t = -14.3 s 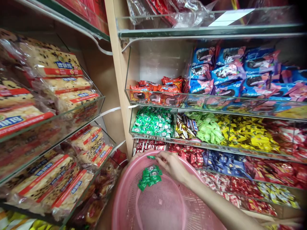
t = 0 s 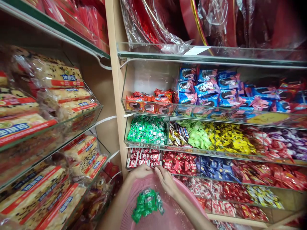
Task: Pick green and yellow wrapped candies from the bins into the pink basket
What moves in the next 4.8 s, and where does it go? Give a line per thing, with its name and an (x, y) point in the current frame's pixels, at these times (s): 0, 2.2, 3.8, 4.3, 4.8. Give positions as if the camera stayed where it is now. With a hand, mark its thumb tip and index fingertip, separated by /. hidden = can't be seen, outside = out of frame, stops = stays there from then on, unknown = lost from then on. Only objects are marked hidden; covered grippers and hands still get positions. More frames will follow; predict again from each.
pink plastic basket: (162, 210) (161, 215) (159, 200) hidden hidden
green wrapped candy: hidden hidden hidden (138, 133) (143, 176)
left hand: (155, 172)/(149, 176) (151, 167)/(146, 170) (150, 168)/(143, 172) unknown
right hand: (156, 167)/(153, 168) (152, 167)/(153, 171) (139, 137)/(139, 136) (139, 131)/(138, 133) (144, 171)/(146, 173)

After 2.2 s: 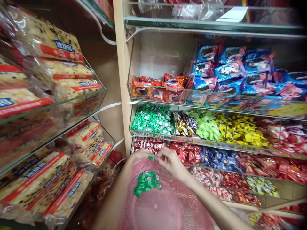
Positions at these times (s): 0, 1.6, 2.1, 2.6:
pink plastic basket: (164, 199) (162, 186) hidden hidden
green wrapped candy: hidden hidden (144, 122) (148, 164)
right hand: (158, 156)/(159, 160) (144, 126)/(144, 125) (144, 120)/(143, 122) (150, 160)/(152, 161)

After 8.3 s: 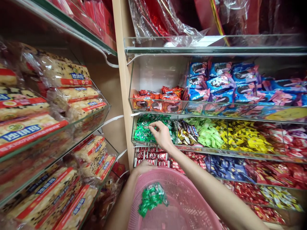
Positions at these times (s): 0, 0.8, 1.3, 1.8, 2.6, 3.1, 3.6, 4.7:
pink plastic basket: (172, 206) (170, 215) (169, 210) (173, 208) (172, 206) (170, 211) (169, 217) (169, 216)
green wrapped candy: (151, 128) (158, 185) hidden hidden hidden hidden hidden hidden
green wrapped candy: hidden hidden hidden hidden (145, 134) (151, 167) (159, 180) hidden
right hand: (150, 126)/(149, 128) (161, 180)/(160, 184) (158, 178)/(157, 180) (146, 143)/(147, 144) (144, 135)/(146, 136) (155, 169)/(157, 172) (163, 182)/(163, 184) (163, 187)/(161, 188)

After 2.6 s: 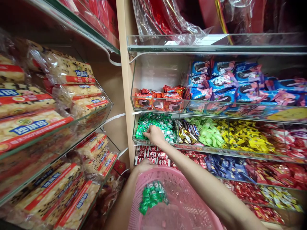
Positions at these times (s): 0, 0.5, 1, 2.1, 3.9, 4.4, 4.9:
pink plastic basket: (172, 203) (170, 208) (169, 213) (168, 213) (170, 207) (171, 208) (170, 213)
green wrapped candy: (145, 133) (152, 164) (159, 178) hidden hidden hidden hidden
green wrapped candy: hidden hidden hidden hidden hidden (157, 133) (155, 184)
right hand: (145, 133)/(147, 134) (155, 167)/(157, 170) (163, 180)/(164, 181) (164, 185)/(161, 185) (155, 135)/(156, 132) (155, 134)/(158, 133) (159, 182)/(157, 184)

